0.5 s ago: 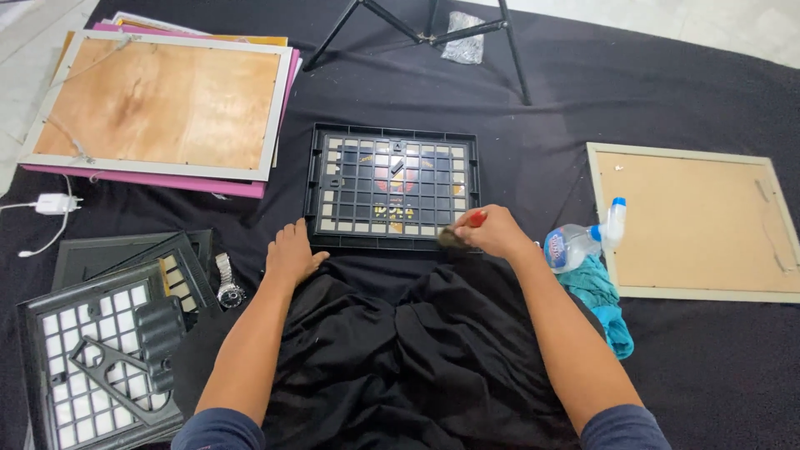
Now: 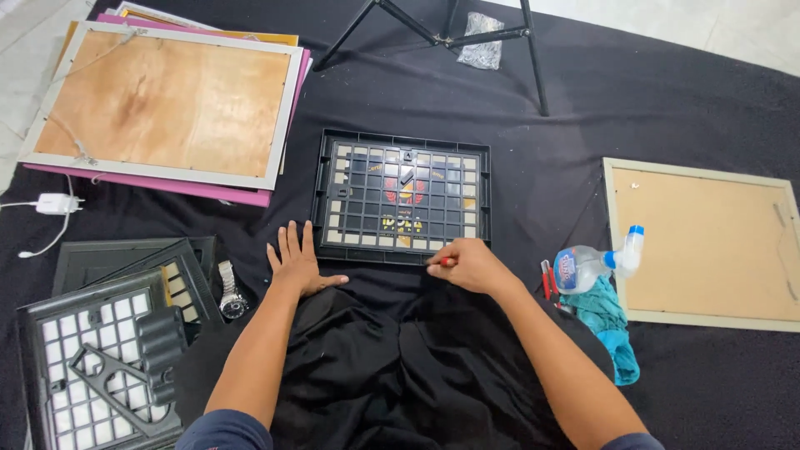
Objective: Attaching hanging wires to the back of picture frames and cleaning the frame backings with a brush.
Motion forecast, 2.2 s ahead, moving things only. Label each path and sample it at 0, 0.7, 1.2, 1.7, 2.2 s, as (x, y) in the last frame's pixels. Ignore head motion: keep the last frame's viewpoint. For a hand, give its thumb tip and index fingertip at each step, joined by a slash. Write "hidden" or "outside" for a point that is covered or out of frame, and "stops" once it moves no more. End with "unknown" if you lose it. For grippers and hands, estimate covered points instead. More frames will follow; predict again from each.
red-handled paint brush: (442, 262) (428, 263) (359, 249) (327, 209) (412, 134)
right hand: (436, 271)/(432, 265) (421, 265)/(420, 266) (350, 255)/(357, 261) (321, 203)/(333, 212) (410, 130)/(412, 133)

